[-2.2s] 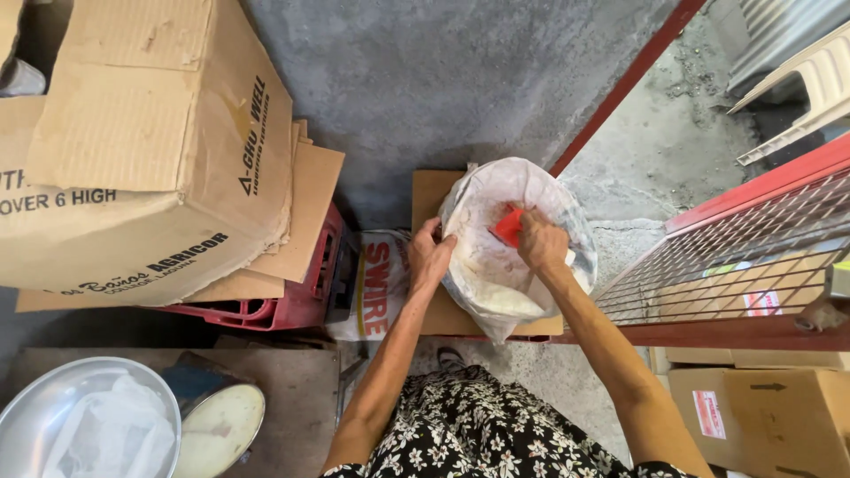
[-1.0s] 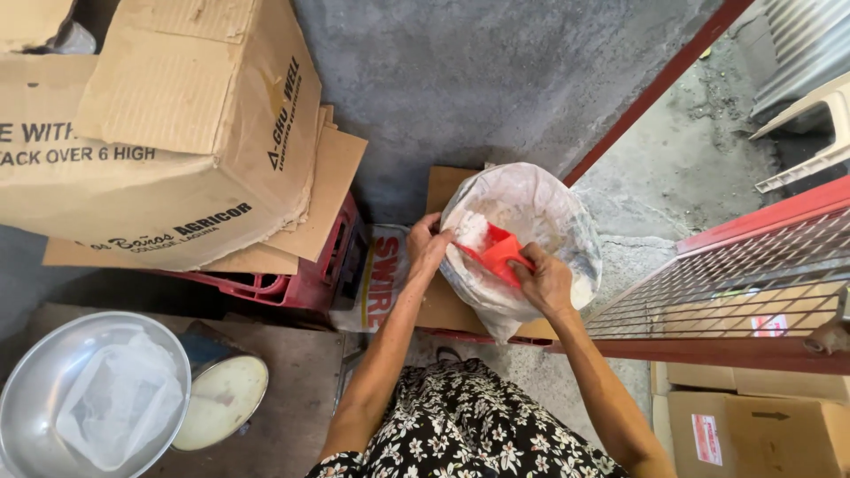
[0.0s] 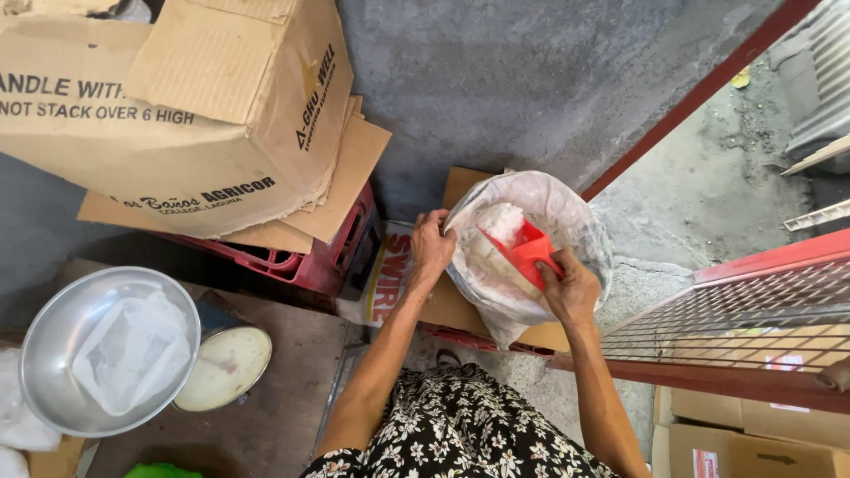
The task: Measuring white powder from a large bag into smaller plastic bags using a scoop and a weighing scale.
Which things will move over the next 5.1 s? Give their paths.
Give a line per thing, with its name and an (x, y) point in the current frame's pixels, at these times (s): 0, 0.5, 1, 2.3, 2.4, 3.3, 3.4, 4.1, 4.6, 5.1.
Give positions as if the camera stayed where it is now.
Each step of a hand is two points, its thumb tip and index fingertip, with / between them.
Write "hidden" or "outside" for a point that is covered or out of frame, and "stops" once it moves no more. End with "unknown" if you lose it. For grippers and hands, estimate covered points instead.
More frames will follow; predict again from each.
red plastic scoop: (525, 248) (540, 255) (541, 249) (343, 281) (295, 305) (102, 388) (95, 392) (40, 418) (24, 411) (28, 422)
clear plastic bag: (130, 352) (130, 352) (130, 352) (130, 352) (130, 352) (113, 365) (107, 370) (108, 375) (118, 368) (124, 365)
left hand: (452, 229)/(447, 213) (471, 248)/(467, 245) (485, 257)/(476, 240) (267, 346)/(259, 334) (194, 393)/(185, 379) (38, 366)/(31, 364) (32, 366)/(24, 363) (21, 371)/(30, 366) (25, 369)/(35, 365) (24, 367)/(38, 362)
right hand: (537, 264)/(550, 263) (553, 270)/(566, 267) (556, 267)/(569, 266) (380, 282)/(386, 270) (332, 299)/(337, 287) (130, 371)/(122, 349) (118, 378)/(111, 355) (44, 403)/(27, 397) (46, 394)/(29, 384) (40, 410)/(26, 406)

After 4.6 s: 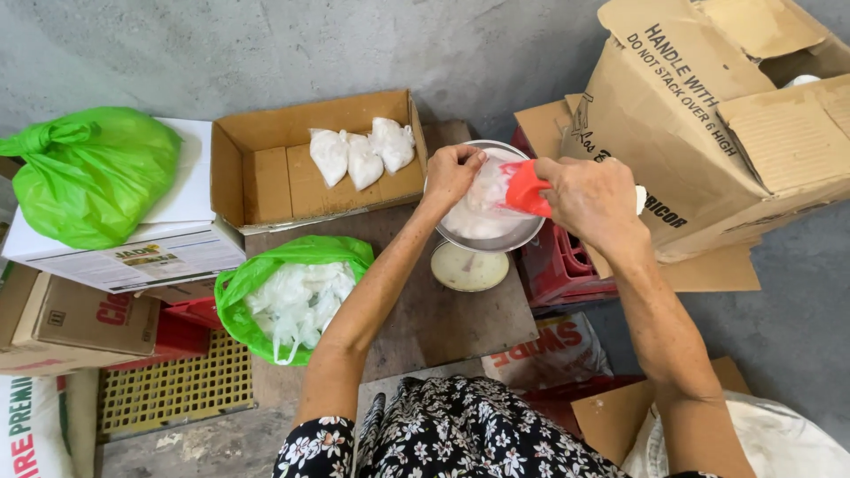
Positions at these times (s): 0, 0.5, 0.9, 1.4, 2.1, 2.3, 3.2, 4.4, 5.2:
red plastic scoop: (523, 187) (511, 192) (519, 191) (530, 192) (716, 352) outside (742, 470) (781, 469) (828, 444)
left hand: (483, 155)/(479, 157) (484, 154)/(482, 157) (482, 153)/(481, 159) (475, 162)/(467, 143) (596, 242)/(609, 233) (637, 311)/(649, 304) (704, 401)/(695, 376) (701, 395)/(704, 378) (709, 424)/(741, 400)
right hand: (540, 193)/(549, 181) (522, 194)/(524, 185) (536, 197)/(541, 183) (559, 202)/(571, 194) (751, 392)/(769, 393) outside outside outside outside

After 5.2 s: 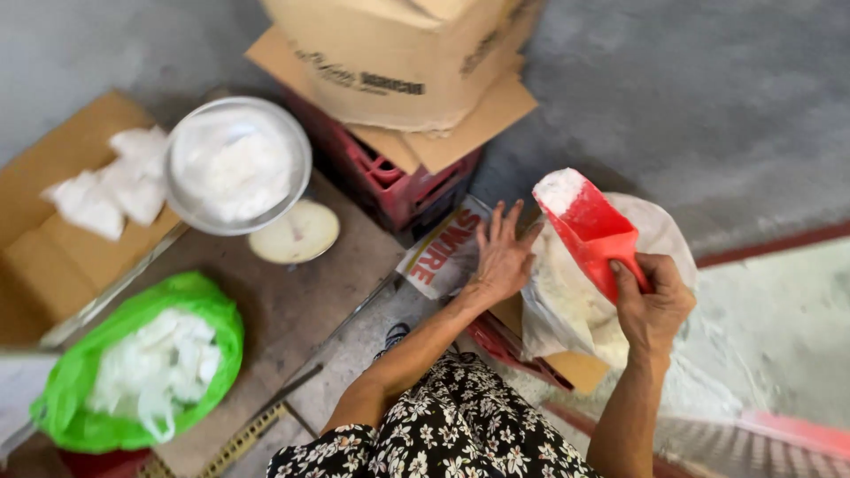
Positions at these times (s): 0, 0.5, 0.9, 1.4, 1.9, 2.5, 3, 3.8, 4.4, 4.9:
red plastic scoop: (588, 226) (416, 187) (240, 176) (177, 173) (161, 185) (319, 179) (601, 279) (603, 239) (589, 232) (582, 235)
clear plastic bag: (236, 167) (236, 167) (236, 167) (227, 180) (214, 184) (226, 159) stops
left hand: (530, 258)/(538, 225) (392, 245)/(388, 221) (148, 220)/(114, 203) (167, 183)/(158, 172) (153, 184)/(140, 171) (176, 188)/(134, 163) (479, 228)/(482, 211) (546, 215)/(540, 197) stops
right hand: (619, 262)/(634, 261) (457, 198)/(467, 179) (279, 172)/(275, 147) (206, 168)/(195, 159) (192, 172)/(186, 166) (361, 194)/(366, 181) (624, 294)/(639, 289) (614, 246)/(622, 241) (604, 238)/(615, 236) (594, 252)/(608, 252)

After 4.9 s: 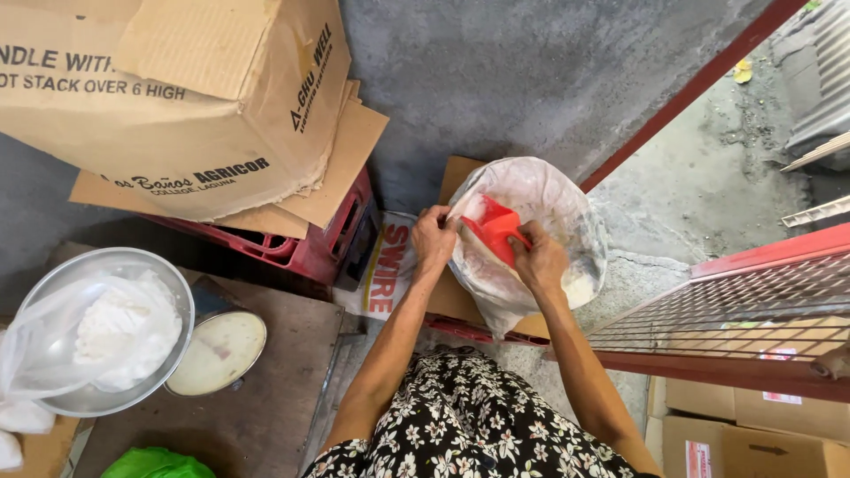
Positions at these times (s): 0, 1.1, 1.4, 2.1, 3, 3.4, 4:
red plastic scoop: (494, 227) (517, 224) (529, 213) (413, 210) (133, 320) (106, 304) (107, 297)
clear plastic bag: (104, 332) (104, 332) (104, 332) (104, 332) (128, 341) (134, 332) (134, 325)
left hand: (453, 218)/(449, 210) (451, 219)/(440, 208) (476, 235)/(465, 232) (351, 297)/(333, 284) (53, 391)/(28, 389) (36, 393)/(26, 381) (34, 397)/(19, 385)
right hand: (511, 237)/(523, 232) (540, 238)/(551, 232) (556, 231)/(565, 224) (436, 238)/(438, 222) (51, 408)/(32, 399) (6, 391)/outside (25, 388)/outside

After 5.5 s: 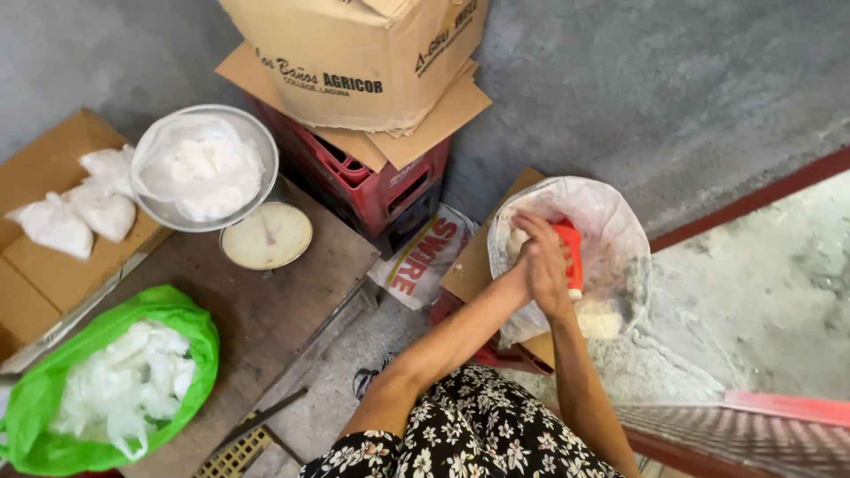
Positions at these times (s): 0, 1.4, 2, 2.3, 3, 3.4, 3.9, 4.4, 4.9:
clear plastic bag: (202, 169) (202, 169) (220, 169) (191, 158) (164, 147) (138, 128) (116, 115) (117, 116) (107, 114)
left hand: (543, 236)/(569, 237) (165, 241)/(139, 225) (140, 180)/(137, 178) (96, 159)/(101, 157) (47, 154)/(48, 148) outside outside outside outside
right hand: (529, 246)/(525, 219) (204, 171)/(201, 147) (190, 142)/(196, 126) (139, 106)/(148, 110) (112, 90)/(116, 88) (80, 40)/(81, 39) outside outside (126, 118)/(93, 62)

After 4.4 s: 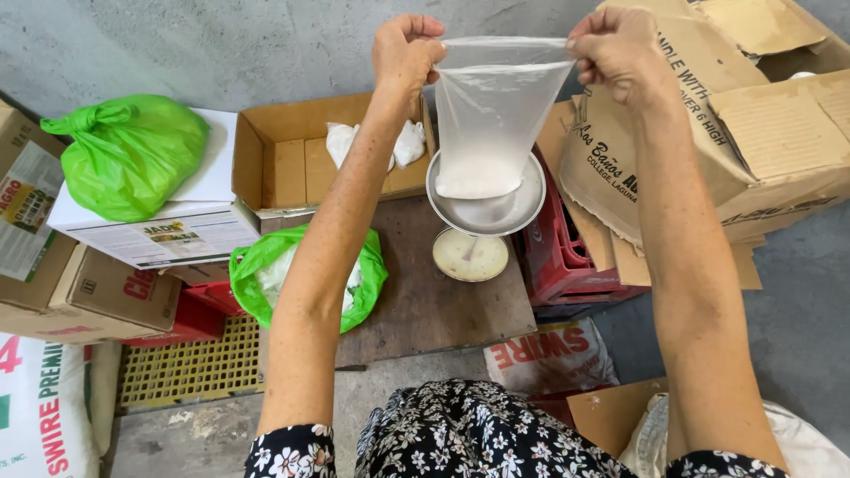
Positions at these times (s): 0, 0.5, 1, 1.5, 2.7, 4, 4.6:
clear plastic bag: (491, 122) (488, 117) (491, 119) (493, 122) (496, 170) (485, 187) (549, 199)
left hand: (440, 48)/(438, 33) (433, 31)/(427, 16) (449, 32)/(446, 16) (447, 39)/(443, 22) (499, 178)/(502, 178) (485, 187)/(478, 175) (535, 156)/(535, 152)
right hand: (570, 43)/(576, 37) (530, 144)/(541, 95) (557, 35)/(563, 29) (506, 189)/(507, 124) (484, 131)/(493, 131) (557, 170)/(555, 187) (502, 177)/(496, 202)

